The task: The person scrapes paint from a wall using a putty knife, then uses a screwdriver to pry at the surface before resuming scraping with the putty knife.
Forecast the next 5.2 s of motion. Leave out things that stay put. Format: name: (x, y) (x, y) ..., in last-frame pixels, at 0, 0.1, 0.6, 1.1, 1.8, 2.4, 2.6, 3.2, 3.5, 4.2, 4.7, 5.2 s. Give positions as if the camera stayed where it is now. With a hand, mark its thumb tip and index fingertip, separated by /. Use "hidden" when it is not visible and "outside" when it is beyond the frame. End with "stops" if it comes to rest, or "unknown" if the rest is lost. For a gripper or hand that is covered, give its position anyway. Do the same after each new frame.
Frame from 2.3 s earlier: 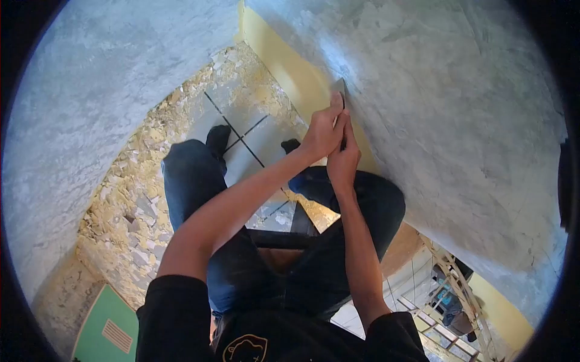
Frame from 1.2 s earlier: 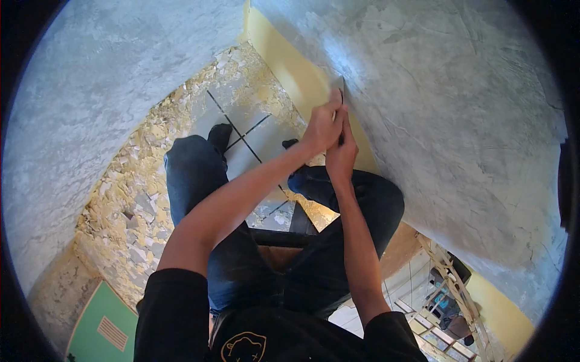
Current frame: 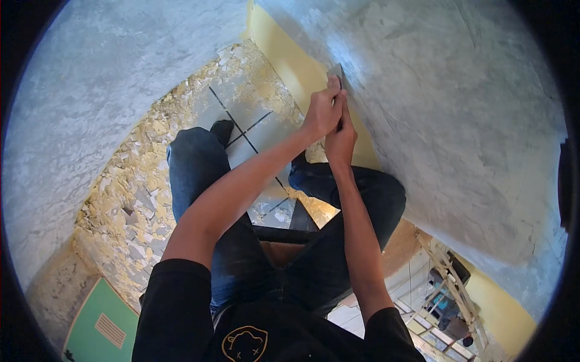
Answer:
putty knife with black and yellow handle: (339, 91) (341, 93) (337, 89) (336, 86) (333, 86) (332, 88) (343, 105) (344, 114) (342, 112) (341, 110) stops
left hand: (347, 93)/(343, 88) (347, 89)/(343, 86) (344, 87)/(339, 82) (341, 84)/(337, 73) (340, 83)/(335, 81) (337, 90)/(329, 80) (349, 106)/(341, 89) (347, 117)/(344, 96) (347, 116)/(343, 96) (346, 115)/(343, 94) (345, 110)/(343, 88) (343, 109)/(340, 87)
right hand: (333, 116)/(347, 97) (332, 116)/(344, 95) (333, 120)/(344, 101) (326, 109)/(343, 88) (323, 110)/(338, 90) (318, 109)/(335, 89) (333, 126)/(346, 108) (338, 130)/(346, 117) (336, 130)/(344, 117) (333, 128)/(343, 114) (333, 127)/(346, 112) (330, 126)/(341, 110)

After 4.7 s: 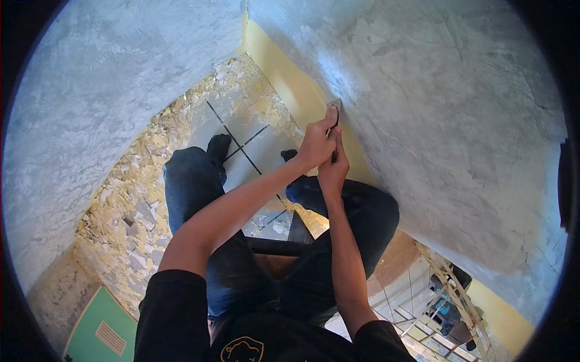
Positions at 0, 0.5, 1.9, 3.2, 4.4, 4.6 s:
putty knife with black and yellow handle: (335, 125) (331, 123) (330, 117) (326, 106) (322, 106) (323, 102)
left hand: (337, 125)/(335, 104) (336, 124)/(332, 103) (334, 116)/(331, 100) (329, 100)/(326, 88) stops
right hand: (326, 143)/(339, 127) (323, 141)/(334, 125) (323, 137)/(332, 121) (319, 126)/(329, 106) (311, 128)/(322, 112) (313, 124)/(325, 108)

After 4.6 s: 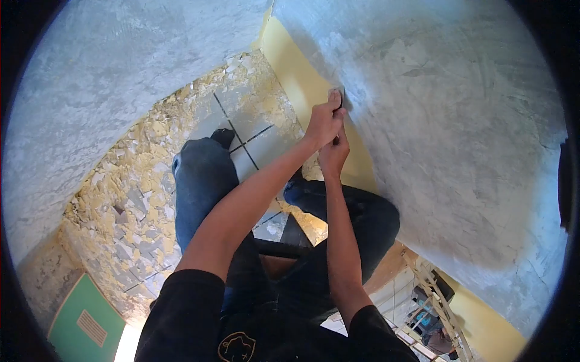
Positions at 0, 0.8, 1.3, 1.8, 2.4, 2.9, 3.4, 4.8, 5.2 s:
putty knife with black and yellow handle: (339, 110) (341, 110) (334, 106) (325, 103) (348, 119) (343, 102) (336, 98) (339, 104) (335, 98)
left hand: (344, 111)/(341, 95) (341, 113)/(338, 97) (337, 104)/(335, 88) (329, 109)/(327, 97) (351, 120)/(340, 98) (350, 100)/(337, 95) (346, 101)/(337, 97) (343, 99)/(335, 98) (341, 93)/(332, 92)
right hand: (326, 130)/(339, 116) (322, 132)/(331, 118) (320, 126)/(329, 114) (317, 112)/(321, 102) (347, 131)/(346, 118) (341, 126)/(343, 113) (336, 126)/(343, 109) (329, 126)/(335, 110) (327, 122)/(336, 107)

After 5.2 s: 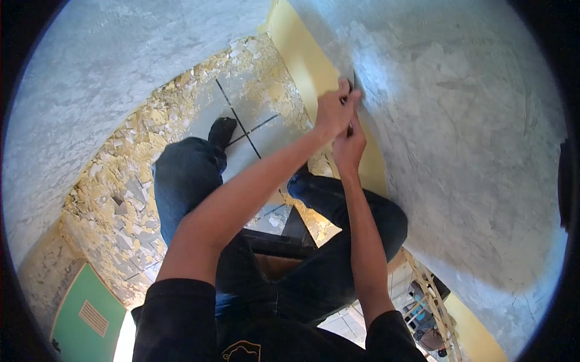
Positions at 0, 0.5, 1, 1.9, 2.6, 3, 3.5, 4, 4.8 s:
putty knife with black and yellow handle: (350, 94) (352, 100) (346, 87) (347, 83) (343, 83) (353, 112) (347, 100) (348, 92) (359, 170)
left hand: (358, 90)/(348, 87) (363, 95)/(353, 92) (353, 84)/(345, 83) (358, 85)/(345, 91) (353, 85)/(343, 82) (359, 117)/(352, 102) (351, 101)/(344, 88) (352, 101)/(348, 90) (355, 49)/(360, 27)
right hand: (339, 120)/(351, 104) (339, 121)/(351, 105) (335, 119)/(346, 104) (339, 109)/(349, 96) (339, 104)/(347, 90) (348, 126)/(350, 113) (339, 116)/(347, 103) (341, 114)/(353, 98) (352, 175)/(362, 150)

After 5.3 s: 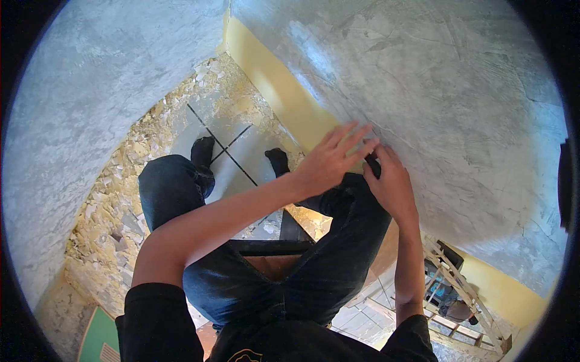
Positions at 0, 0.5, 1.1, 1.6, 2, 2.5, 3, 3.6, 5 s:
putty knife with black and yellow handle: (372, 162) (342, 100) (305, 90) (307, 99) (305, 86) (320, 102) (320, 108) (318, 106) (306, 106)
left hand: (349, 160)/(375, 146) (336, 110)/(340, 101) (328, 96)/(329, 90) (323, 102)/(324, 97) (317, 99)/(317, 93) (278, 67)/(286, 66) (276, 63)/(289, 58) (286, 48)/(290, 48) (274, 35)/(280, 37)
right hand: (369, 166)/(372, 147) (345, 103)/(348, 88) (286, 70)/(294, 79) (273, 84)/(276, 83) (295, 64)/(299, 71) (281, 83)/(292, 84) (285, 87)/(294, 95) (279, 93)/(284, 98) (276, 92)/(280, 93)

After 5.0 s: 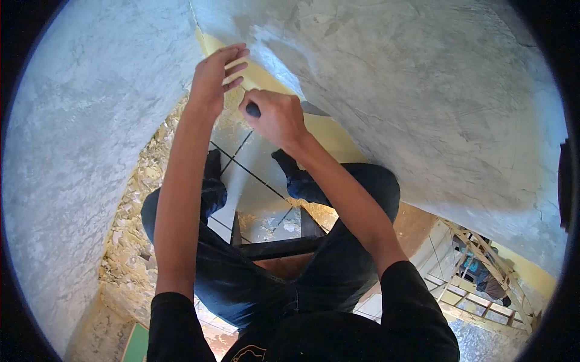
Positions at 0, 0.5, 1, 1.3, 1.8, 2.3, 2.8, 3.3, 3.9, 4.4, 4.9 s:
putty knife with black and yellow handle: (282, 110) (293, 107) (284, 113) (270, 121) (380, 169) (399, 257) (295, 155) (294, 168) (330, 197) (365, 227) (382, 187)
dark wooden stool: (278, 249) (278, 249) (278, 249) (278, 249) (278, 249) (280, 249) (274, 251) (298, 267) (303, 273) (309, 274) (331, 297)
left hand: (232, 49)/(242, 46) (234, 49)/(244, 46) (235, 48)/(245, 43) (235, 56)/(240, 46) (264, 68)/(268, 63) (294, 219)/(278, 218) (298, 241)/(289, 250) (334, 262)/(331, 266) (340, 265)/(334, 265) (337, 262)/(328, 259) (358, 189)/(356, 178)
right hand: (249, 103)/(252, 103) (272, 98)/(275, 99) (248, 110)/(255, 112) (248, 119)/(258, 116) (431, 187)/(420, 174) (390, 298)/(394, 251) (287, 170)/(288, 156) (292, 180)/(294, 166) (329, 211)/(332, 194) (364, 241)/(368, 220) (383, 201)/(382, 177)

